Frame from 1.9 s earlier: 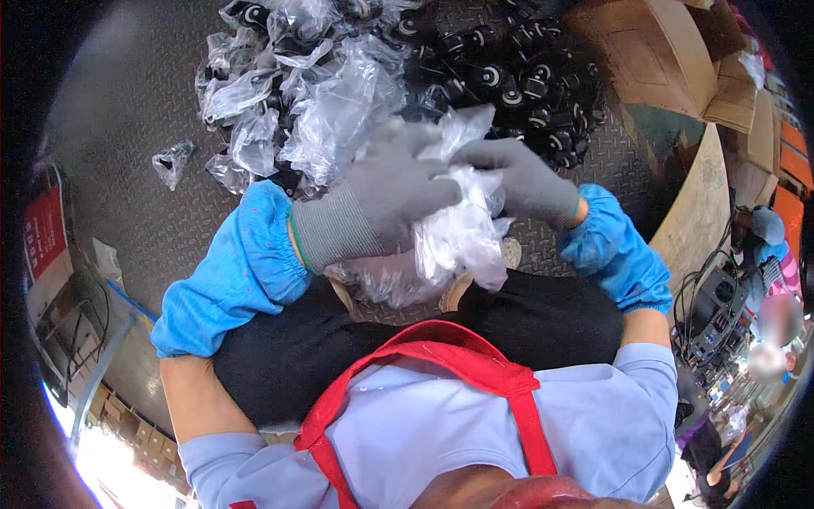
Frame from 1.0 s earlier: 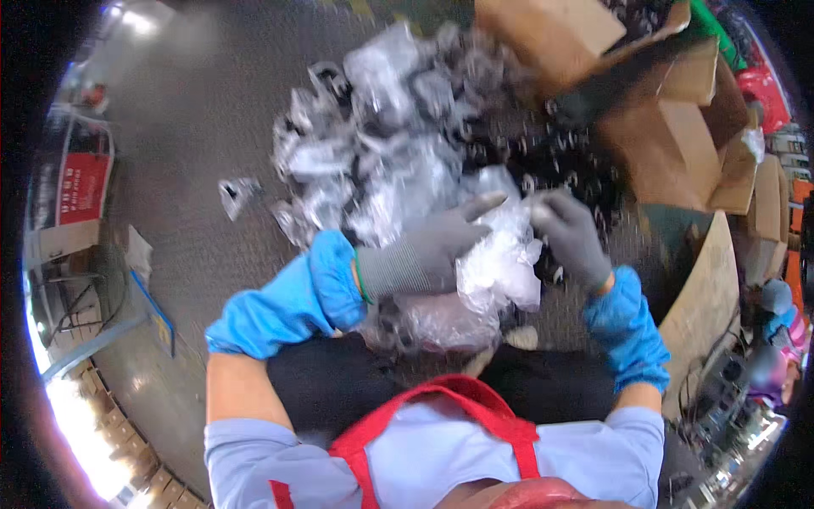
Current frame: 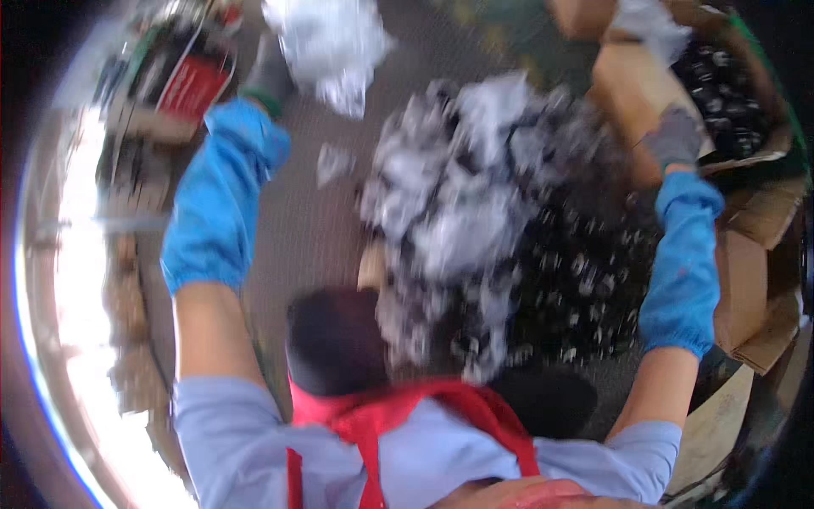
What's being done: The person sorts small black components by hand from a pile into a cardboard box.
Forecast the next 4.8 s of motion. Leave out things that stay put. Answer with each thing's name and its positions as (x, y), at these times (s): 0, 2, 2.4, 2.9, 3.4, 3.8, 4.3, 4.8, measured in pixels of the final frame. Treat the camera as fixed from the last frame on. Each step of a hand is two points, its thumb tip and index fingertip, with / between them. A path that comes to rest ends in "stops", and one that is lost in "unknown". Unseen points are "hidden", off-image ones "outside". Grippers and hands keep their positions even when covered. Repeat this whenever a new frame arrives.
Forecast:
cardboard box with green label: (582, 15) (445, 33) stops
small clear plastic bag: hidden hidden (539, 150) (607, 289) (625, 319) (625, 314) (599, 270) hidden
left hand: (300, 27)/(337, 21) outside (415, 17)/outside (536, 225)/(549, 210) (574, 291)/(599, 269) (565, 289)/(584, 271) (606, 295)/(644, 270) (565, 204)/(576, 192)
right hand: (667, 144)/(684, 120) (652, 144)/(682, 121) (524, 165)/(543, 153) (615, 300)/(623, 296) (619, 343)/(625, 343) (614, 334)/(627, 327) (612, 292)/(614, 280) (567, 264)/(573, 261)

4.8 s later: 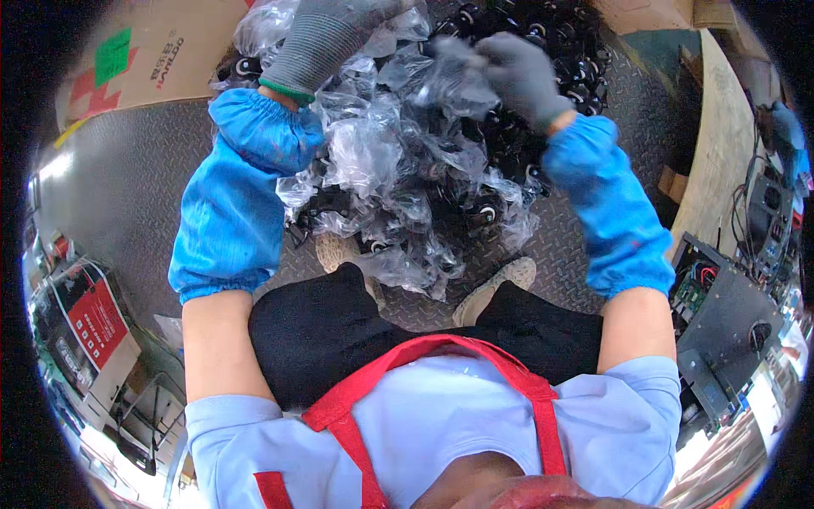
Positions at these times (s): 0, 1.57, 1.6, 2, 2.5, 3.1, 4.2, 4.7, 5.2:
bundle of clear plastic bags: (401, 23) (508, 39) (506, 39) (531, 81) (450, 91) (424, 72) (413, 81) (436, 72) (492, 107)
small clear plastic bag: hidden hidden hidden hidden (486, 187) (526, 87) hidden hidden hidden
small clear plastic bag: hidden hidden hidden hidden hidden hidden (464, 139) (540, 82) (538, 96)
left hand: outside (526, 47)/(523, 41) (514, 41)/(511, 35) (581, 76)/(589, 24) (488, 68)/(472, 40) (461, 39)/(453, 10) (469, 23)/(454, 1) (455, 39)/(447, 12) (536, 91)/(533, 63)
right hand: (475, 60)/(477, 54) (584, 68)/(588, 56) (585, 72)/(597, 61) (625, 71)/(620, 64) (502, 191)/(504, 170) (545, 91)/(556, 74) (484, 123)/(486, 115) (516, 124)/(495, 104) (564, 56)/(555, 41)

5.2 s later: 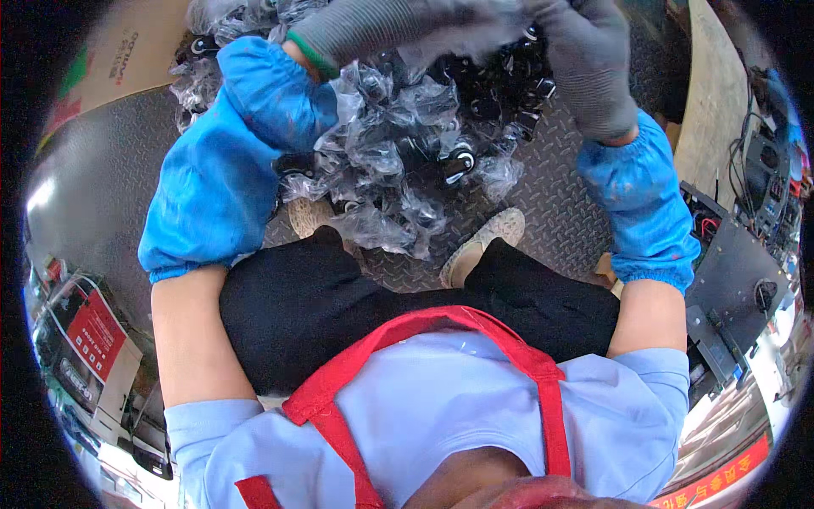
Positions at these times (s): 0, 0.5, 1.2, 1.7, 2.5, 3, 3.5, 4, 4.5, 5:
bundle of clear plastic bags: (452, 36) (394, 23) (469, 33) (476, 46) (452, 34) (451, 25) (473, 69) (473, 60) (453, 71) (430, 54)
small clear plastic bag: hidden hidden (511, 141) (557, 62) hidden hidden hidden hidden hidden hidden
small clear plastic bag: (499, 176) (499, 176) (499, 176) (499, 176) (499, 176) (499, 176) (499, 176) (531, 132) hidden hidden
left hand: (498, 12)/outside outside (487, 2)/outside (518, 12)/outside (463, 9)/outside (457, 14)/outside (524, 40)/(524, 19) (505, 26)/(512, 11) (469, 43)/(472, 16) (464, 32)/(477, 12)
right hand: outside (479, 59)/(471, 68) (514, 144)/(522, 151) (575, 41)/(565, 45) (496, 10)/(503, 2) (523, 45)/(531, 40) (545, 16)/outside (561, 132)/(564, 120) (468, 145)/(463, 106) (457, 134)/(470, 124)

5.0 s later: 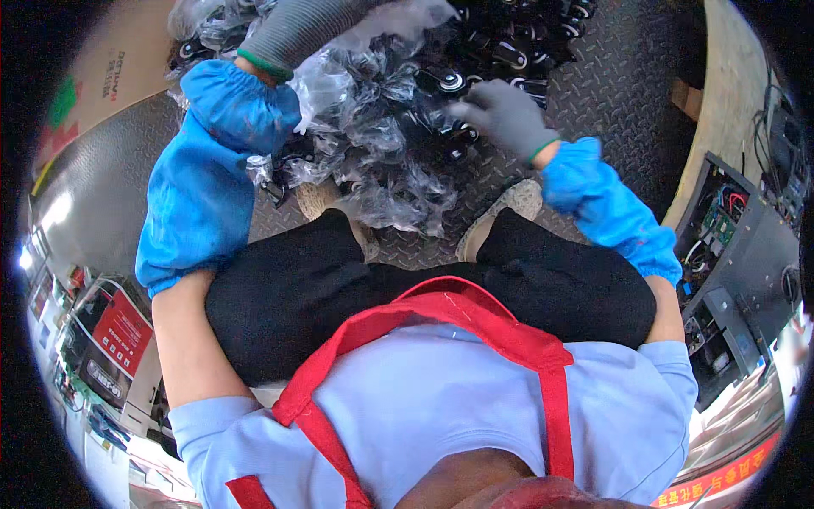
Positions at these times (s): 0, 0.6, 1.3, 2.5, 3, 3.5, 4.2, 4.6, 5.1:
bundle of clear plastic bags: (401, 19) (478, 34) (369, 16) (381, 28) (386, 26) (374, 26) (384, 68) hidden hidden
small clear plastic bag: hidden hidden hidden (477, 98) (481, 70) hidden hidden hidden hidden
left hand: outside (510, 15)/outside outside outside outside outside (426, 15)/outside outside (432, 20)/outside
right hand: (458, 102)/(473, 92) (557, 25)/(552, 22) (513, 56)/(511, 43) (505, 101)/(504, 92) (508, 56)/(513, 48) (423, 115)/(432, 82) (469, 33)/(469, 11) (435, 166)/(437, 156) (442, 96)/(446, 75)

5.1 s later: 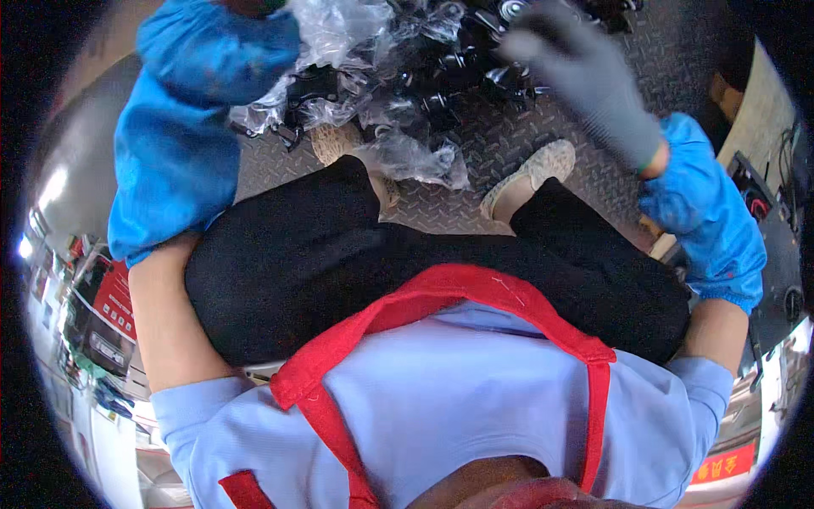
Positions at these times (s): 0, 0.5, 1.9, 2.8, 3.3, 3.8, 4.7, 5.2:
bundle of clear plastic bags: hidden hidden outside (455, 59) (456, 80) (469, 29) (448, 45) (463, 19)
left hand: outside outside outside (434, 45)/(477, 27) (439, 66)/(468, 43) (497, 10)/outside (467, 53)/(465, 21) (470, 22)/outside
right hand: (512, 46)/(514, 24) (462, 156)/(461, 143) outside outside/(512, 2) outside outside outside outside

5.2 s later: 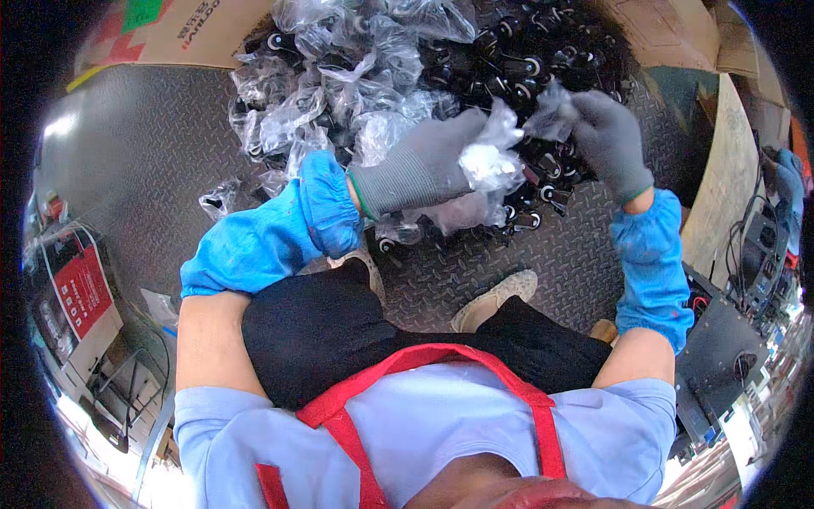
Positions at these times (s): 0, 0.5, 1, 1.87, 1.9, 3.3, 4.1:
bundle of clear plastic bags: (483, 172) (474, 166) (478, 168) (481, 175) (481, 176) (490, 192) (490, 186)
small clear plastic bag: (549, 112) (540, 108) (548, 123) (539, 132) (532, 124) (580, 154) (558, 128)
left hand: (489, 176)/(485, 132) (487, 173)/(478, 129) (493, 175)/(481, 134) (489, 183)/(478, 138) (488, 183)/(477, 139) (496, 199)/(494, 158) (501, 193)/(495, 150)
right hand: (563, 111)/(568, 107) (565, 115)/(567, 88) (583, 112)/(574, 106) (569, 146)/(574, 136) (564, 149)/(570, 139) (593, 149)/(587, 155) (586, 120)/(573, 127)

